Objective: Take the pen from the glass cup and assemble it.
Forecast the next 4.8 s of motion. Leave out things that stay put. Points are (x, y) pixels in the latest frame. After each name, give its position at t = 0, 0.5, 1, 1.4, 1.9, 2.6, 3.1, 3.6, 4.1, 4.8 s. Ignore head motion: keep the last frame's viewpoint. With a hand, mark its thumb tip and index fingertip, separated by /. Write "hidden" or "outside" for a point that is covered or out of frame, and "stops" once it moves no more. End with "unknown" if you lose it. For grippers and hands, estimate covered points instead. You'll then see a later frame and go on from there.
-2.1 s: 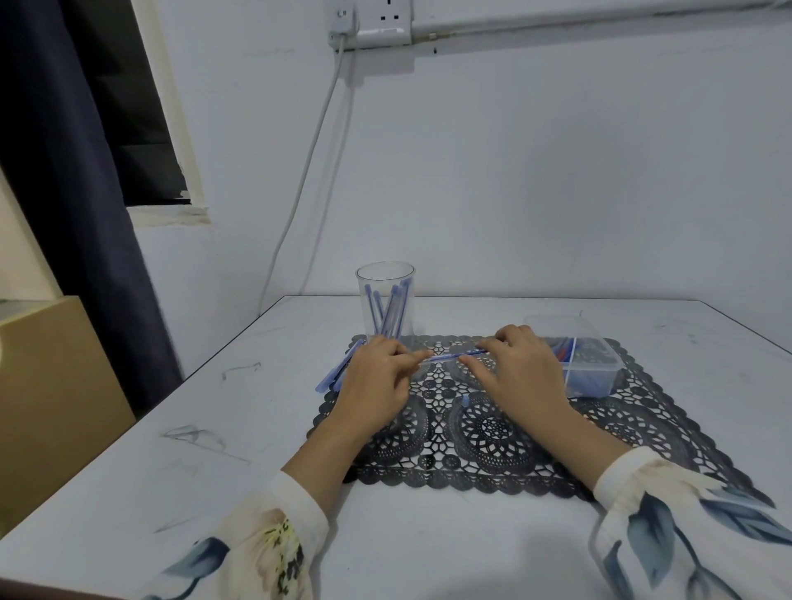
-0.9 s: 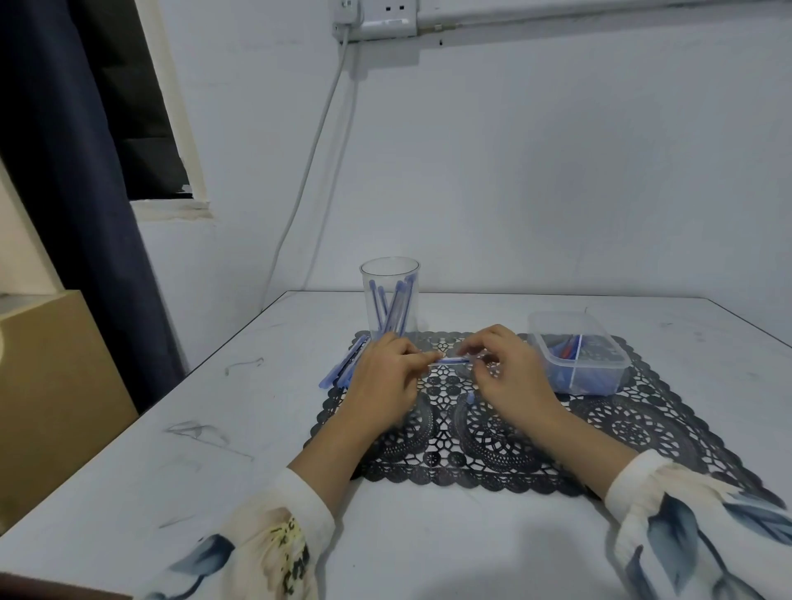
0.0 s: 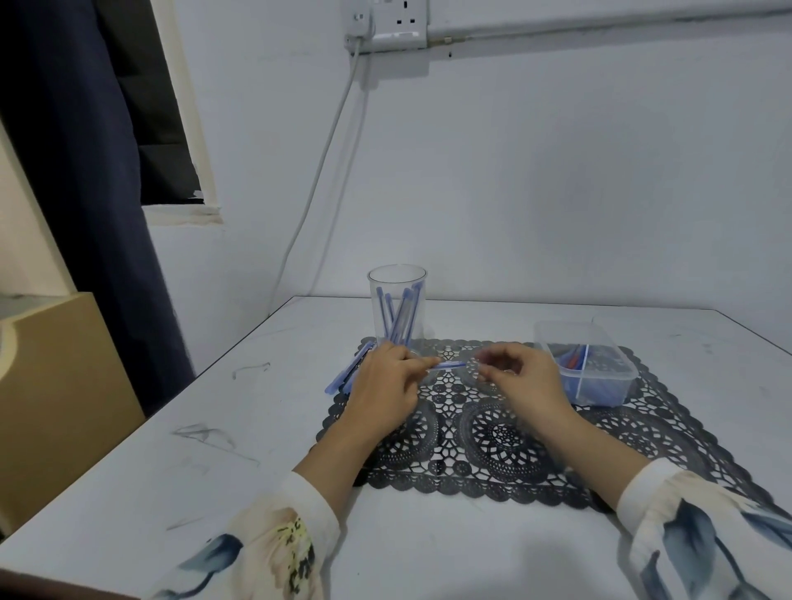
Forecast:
blue ballpoint pen: (437, 366) (448, 368) (440, 360) (442, 364) (442, 372) (450, 370) (451, 376) (452, 370) (358, 316) (351, 365)
left hand: (415, 371)/(437, 350) (423, 374)/(446, 355) (409, 366)/(435, 346) (408, 369)/(439, 353) (421, 370)/(440, 365) (413, 374)/(440, 362) (431, 378)/(446, 368) (437, 374)/(440, 367) (357, 328)/(353, 311) (344, 359)/(338, 355)
right hand: (482, 370)/(474, 357) (475, 372)/(467, 360) (476, 358)/(463, 349) (470, 364)/(463, 366) (465, 368)/(462, 369) (469, 358)/(477, 393) (465, 362)/(478, 391) (468, 354)/(483, 389) (442, 391)/(442, 365) (431, 416)/(440, 377)

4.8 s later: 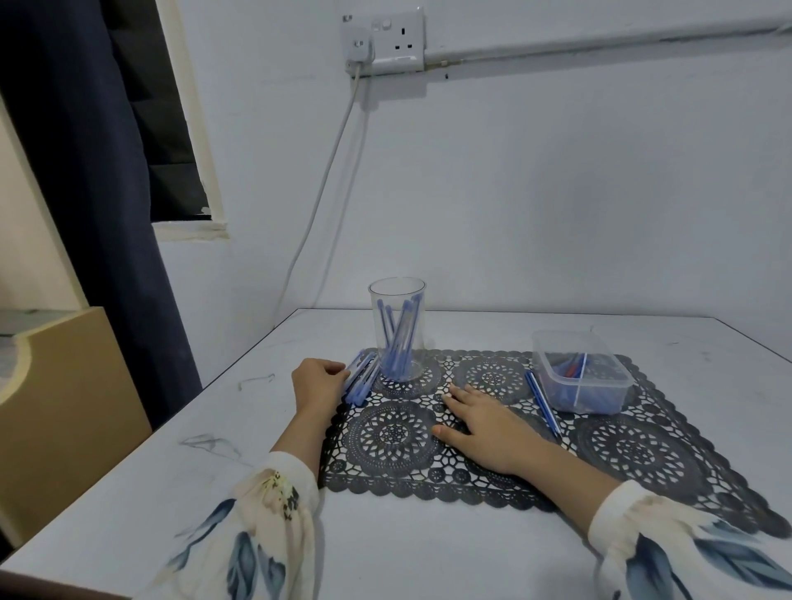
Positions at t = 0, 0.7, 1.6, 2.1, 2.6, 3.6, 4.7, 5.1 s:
whitish clear ballpoint pen: hidden hidden hidden (397, 336) (406, 299) (434, 326) (461, 387) (459, 390)
small blue pen tip: hidden hidden hidden hidden (410, 261) (469, 311) hidden hidden
left hand: (347, 370)/(341, 366) (346, 376)/(352, 369) (373, 271)/(381, 268) (401, 315)/(387, 305) (410, 284)/(405, 282) (441, 325)/(450, 312) (460, 390)/(461, 380) (452, 386)/(456, 407)
right hand: (432, 425)/(440, 386) (431, 426)/(440, 388) (432, 425)/(441, 388) (432, 426)/(440, 389) (433, 426)/(439, 388) (460, 388)/(450, 365) (481, 386)/(483, 387) (483, 387)/(475, 379)

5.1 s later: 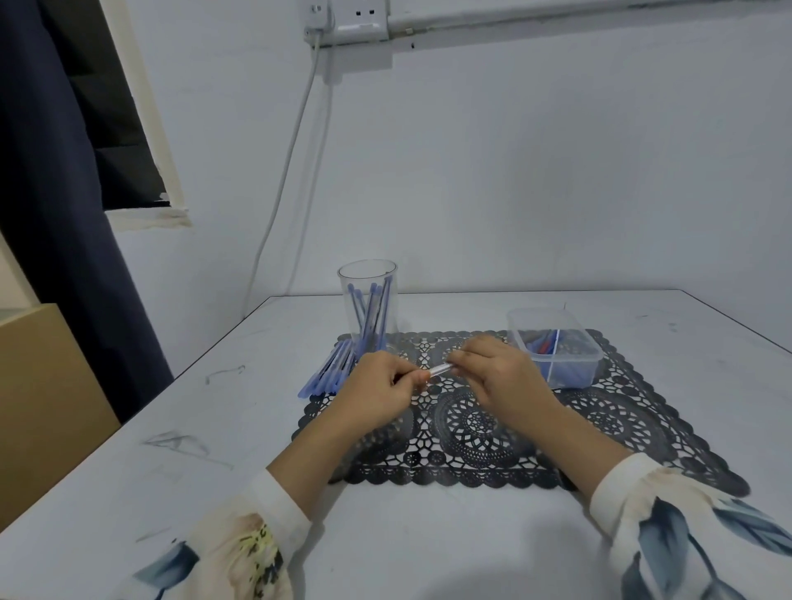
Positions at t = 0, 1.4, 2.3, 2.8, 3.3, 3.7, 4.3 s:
whitish clear ballpoint pen: (433, 372) (419, 373) (404, 357) (396, 355) (398, 357) (409, 360) (410, 364)
small blue pen tip: hidden hidden (450, 354) (451, 392) (450, 394) (459, 400) (459, 400)
left hand: (425, 369)/(430, 390) (415, 367)/(415, 373) (399, 350)/(403, 352) (390, 345)/(394, 347) (394, 348)/(398, 347) (407, 351)/(409, 355) (412, 352)/(411, 357)
right hand: (456, 368)/(448, 361) (452, 376)/(433, 358) (451, 352)/(438, 331) (442, 392)/(449, 389) (442, 389)/(441, 386) (464, 362)/(452, 344) (454, 379)/(441, 357)

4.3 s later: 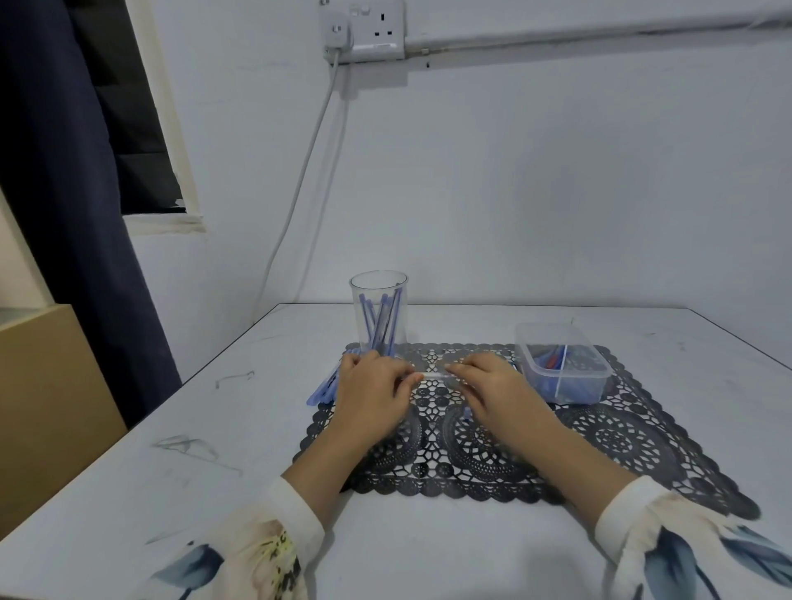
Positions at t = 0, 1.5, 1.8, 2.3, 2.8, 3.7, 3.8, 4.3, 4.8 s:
thin white ink refill: (562, 370) hidden hidden (552, 334) (547, 339) (537, 349) (538, 325) (507, 329) (464, 367)
left hand: (422, 364)/(420, 368) (423, 372)/(422, 375) (422, 371)/(421, 374) (409, 367)/(426, 341) (400, 366)/(419, 343) (404, 364)/(418, 344) (403, 364)/(417, 344) (404, 368)/(418, 348) (403, 372)/(427, 351)
right hand: (462, 391)/(450, 369) (515, 383)/(503, 387) (513, 359)/(500, 364) (548, 345)/(538, 341) (545, 362)/(554, 356) (545, 344)/(544, 350) (538, 328)/(527, 330) (498, 328)/(496, 324) (503, 413)/(462, 362)

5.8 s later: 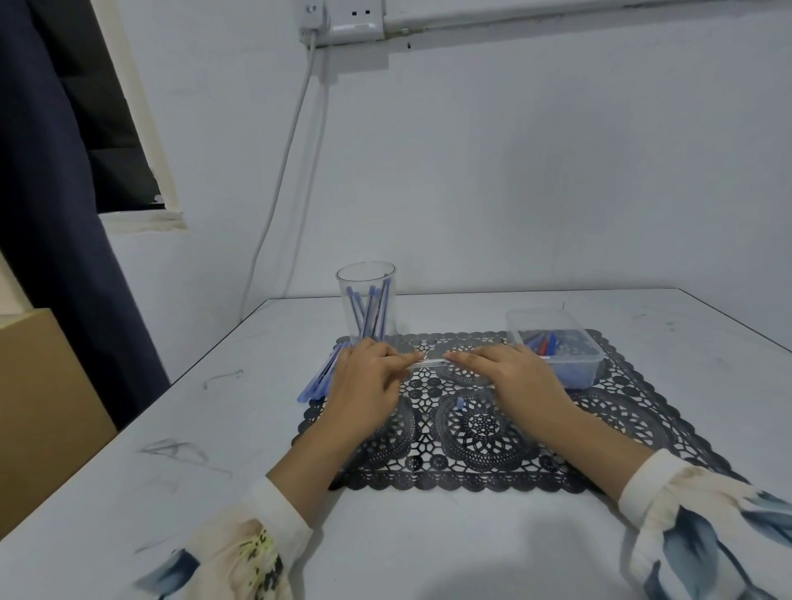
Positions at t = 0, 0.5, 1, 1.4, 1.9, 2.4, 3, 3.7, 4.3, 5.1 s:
whitish clear ballpoint pen: (417, 364) (420, 360) (427, 363) (434, 369) (433, 372) (416, 365) (419, 365) (430, 369) stops
small blue pen tip: (460, 402) (460, 402) (460, 402) (460, 402) (460, 402) (451, 406) (457, 368) stops
left hand: (403, 367)/(422, 344) (398, 367)/(421, 343) (407, 368)/(427, 345) (411, 385)/(439, 357) (414, 372)/(435, 349) (413, 361)/(419, 345) (416, 362)/(422, 347) (424, 369)/(432, 350) (426, 370)/(434, 353) (423, 374)/(431, 358)
right hand: (490, 386)/(453, 352) (473, 361)/(489, 355) (492, 384)/(468, 357) (489, 389)/(448, 356) (475, 379)/(441, 353) (451, 400)/(434, 391) (460, 368)/(453, 358) (461, 368)/(452, 353) (465, 363)/(454, 361) (457, 360)/(452, 370)

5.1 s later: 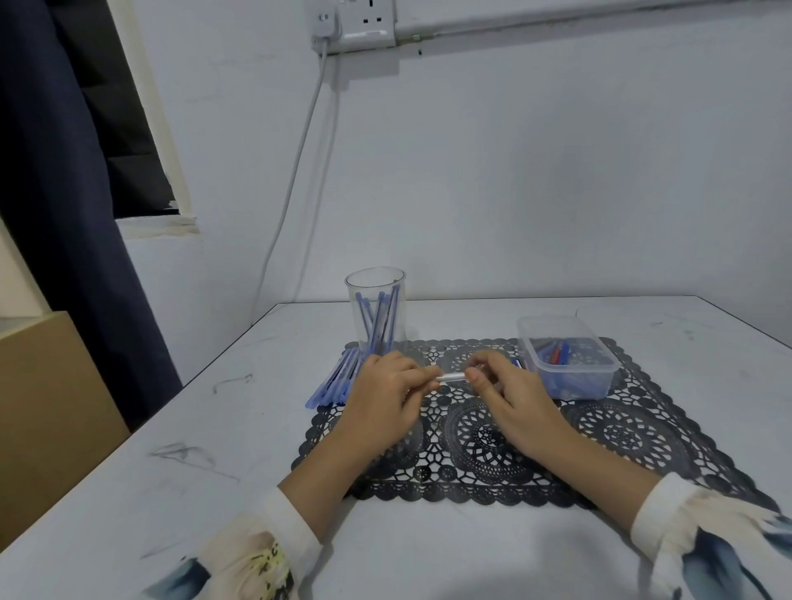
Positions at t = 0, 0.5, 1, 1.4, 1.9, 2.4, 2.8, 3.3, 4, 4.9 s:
whitish clear ballpoint pen: (444, 377) (444, 376) (444, 379) (445, 377) (433, 367) (307, 329) (325, 371) (329, 373) (332, 374) (319, 378)
small blue pen tip: (470, 374) hidden hidden hidden hidden (324, 293) hidden hidden hidden hidden
left hand: (432, 382)/(440, 366) (434, 383)/(442, 365) (430, 374)/(440, 364) (431, 370)/(433, 363) (408, 362)/(414, 349) (304, 340)/(294, 335) (313, 382)/(316, 386) (322, 379)/(312, 389) (329, 367)/(322, 389) (308, 339)/(315, 352)
right hand: (467, 369)/(462, 378) (465, 372)/(462, 377) (458, 367)/(470, 410) (461, 367)/(477, 407) (474, 360)/(466, 394) (428, 441)/(427, 387) (417, 440)/(424, 390) (417, 440)/(424, 392) (418, 439)/(423, 390) (426, 447)/(425, 392)

